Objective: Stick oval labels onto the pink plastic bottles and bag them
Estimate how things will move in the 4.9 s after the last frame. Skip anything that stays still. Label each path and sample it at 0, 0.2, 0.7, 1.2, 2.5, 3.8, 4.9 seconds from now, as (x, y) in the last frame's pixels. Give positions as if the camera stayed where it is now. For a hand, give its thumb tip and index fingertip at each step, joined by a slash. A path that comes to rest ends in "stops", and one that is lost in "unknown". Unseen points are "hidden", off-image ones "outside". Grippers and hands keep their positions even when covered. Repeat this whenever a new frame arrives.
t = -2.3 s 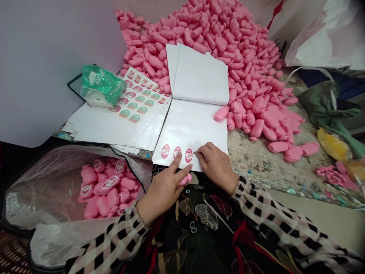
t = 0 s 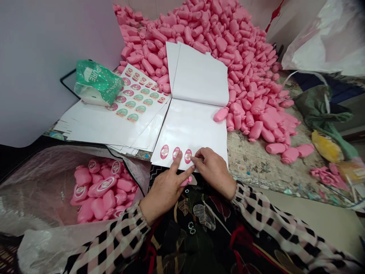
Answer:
pink plastic bottle: (186, 180) (186, 181) (187, 180) (187, 181) (186, 180) (185, 181) (172, 183)
pink oval label: (188, 156) (188, 156) (188, 156) (188, 156) (188, 156) (187, 156) (200, 166)
left hand: (185, 181)/(196, 165) (184, 180)/(195, 165) (185, 181)/(195, 167) (184, 181)/(195, 167) (186, 182)/(195, 167) (183, 181)/(195, 164) (185, 184)/(182, 164)
right hand: (194, 157)/(196, 160) (194, 157)/(196, 160) (195, 156)/(196, 158) (194, 156)/(195, 159) (194, 156)/(197, 160) (191, 156)/(195, 160) (207, 170)/(212, 171)

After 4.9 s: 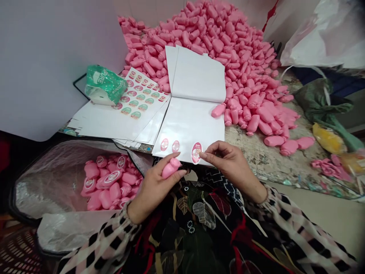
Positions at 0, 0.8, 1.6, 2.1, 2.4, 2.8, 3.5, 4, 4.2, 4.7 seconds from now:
pink plastic bottle: (171, 168) (184, 167) (185, 167) (184, 167) (168, 165) (185, 175) (194, 206) hidden hidden hidden
pink oval label: (196, 153) (185, 169) (186, 168) (183, 166) (168, 166) (184, 174) (193, 204) hidden hidden hidden
small metal blade tool: hidden hidden hidden hidden (208, 164) (201, 174) (215, 190) (212, 191) (217, 189) (225, 174)
left hand: (183, 169)/(180, 152) (177, 146)/(193, 154) (180, 147)/(194, 152) (195, 163)/(191, 158) (169, 157)/(169, 151) (184, 169)/(188, 163) (194, 192)/(203, 186) (75, 214)/(84, 195) (81, 228)/(92, 208) (107, 199)/(112, 186)
right hand: (201, 154)/(207, 157) (191, 171)/(195, 172) (191, 170)/(195, 171) (191, 174)/(192, 176) (203, 168)/(206, 166) (186, 189)/(195, 163) (199, 198)/(207, 172) (200, 197)/(201, 182) (206, 196)/(208, 181) (221, 175)/(220, 175)

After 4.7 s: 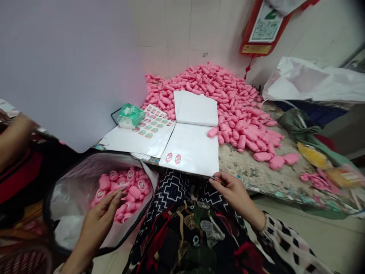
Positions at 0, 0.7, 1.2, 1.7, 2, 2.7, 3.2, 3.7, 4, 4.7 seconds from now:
pink plastic bottle: (213, 132) (211, 132) (185, 164) (165, 164) (173, 170) hidden hidden (171, 171) (168, 161) (174, 159)
pink oval label: (178, 159) (178, 159) (178, 159) (178, 159) (178, 159) (178, 159) (178, 159) (183, 147) (177, 152) (174, 160)
small metal blade tool: (216, 179) hidden hidden (186, 156) (184, 156) hidden hidden hidden hidden hidden
left hand: (123, 194)/(126, 189) (176, 153)/(178, 155) (185, 155)/(192, 157) (172, 165)/(170, 162) (172, 170)/(177, 163) (174, 176)/(184, 163) (173, 175)/(183, 163) (173, 173)/(176, 156) (166, 148)/(174, 149) (169, 145)/(179, 148)
right hand: (212, 179)/(213, 181) (212, 132)/(209, 132) (195, 168)/(185, 162) (186, 156)/(185, 157) (185, 156)/(186, 157) (184, 157)/(184, 161) (180, 155)/(183, 159) (186, 144)/(190, 148) (179, 147)/(184, 151) (177, 156)/(180, 159)

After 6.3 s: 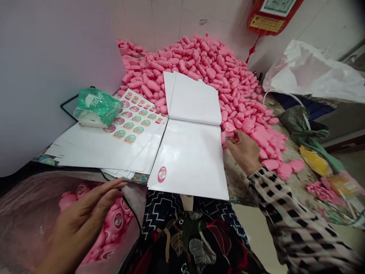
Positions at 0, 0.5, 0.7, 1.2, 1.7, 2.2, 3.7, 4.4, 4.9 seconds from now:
pink plastic bottle: hidden (158, 206) (148, 209) (166, 204) (167, 203) (167, 202) (162, 195) (131, 204) hidden
pink oval label: (162, 174) (162, 174) (162, 174) (162, 174) (162, 174) (163, 175) (162, 196) (131, 207) hidden
small metal blade tool: hidden (179, 189) (174, 175) (170, 172) (170, 174) hidden hidden (198, 182) (199, 176)
left hand: (126, 189)/(128, 178) (167, 197)/(173, 196) (162, 209)/(162, 199) (163, 204)/(169, 184) (163, 204)/(171, 183) (163, 204)/(171, 180) (155, 173)/(175, 176) (145, 194)/(146, 185) (94, 193)/(96, 178)
right hand: (227, 139)/(230, 134) (169, 193)/(168, 183) (176, 176)/(173, 174) (172, 173)/(173, 173) (171, 175)/(171, 178) (166, 173)/(171, 176) (169, 198)/(174, 197) (189, 188)/(195, 184) (203, 178)/(200, 178)

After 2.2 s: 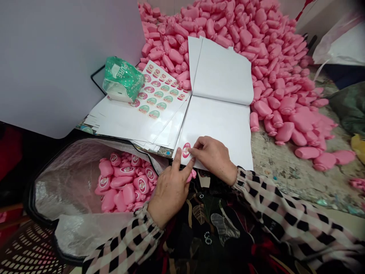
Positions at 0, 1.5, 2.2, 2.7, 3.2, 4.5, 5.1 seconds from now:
pink plastic bottle: (191, 175) (190, 166) (165, 169) hidden hidden hidden hidden
pink oval label: (186, 150) (191, 168) (163, 173) hidden hidden hidden hidden
white label backing sheet: (217, 132) (217, 132) (217, 132) (217, 132) (217, 132) (236, 85) (225, 71)
left hand: (186, 176)/(195, 155) (184, 145)/(202, 151) (178, 162)/(175, 156) (129, 157)/(129, 145) (198, 169)/(204, 153) (232, 100)/(280, 77) (223, 98)/(227, 87)
right hand: (191, 148)/(195, 152) (200, 169)/(204, 169) (217, 163)/(221, 161) (230, 156)/(225, 157) (225, 156)/(222, 158) (278, 77)/(274, 74) (272, 45)/(267, 49)

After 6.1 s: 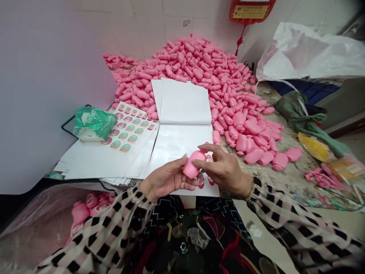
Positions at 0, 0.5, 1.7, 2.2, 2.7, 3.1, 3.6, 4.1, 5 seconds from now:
pink plastic bottle: (194, 164) (184, 166) (202, 156) stops
left hand: (186, 154)/(199, 166) (196, 163)/(192, 158) (204, 159)/(210, 149) (203, 159)/(210, 149) (204, 161)/(210, 150) (204, 161)/(210, 151) (204, 161)/(211, 152) (204, 164)/(213, 154) (205, 164)/(214, 153)
right hand: (206, 166)/(193, 163) (220, 154)/(211, 146) (215, 143)/(213, 144) (215, 144)/(213, 145) (215, 145)/(214, 146) (216, 143)/(214, 144) (213, 143)/(213, 145) (212, 142)/(213, 145) (215, 139)/(215, 143)

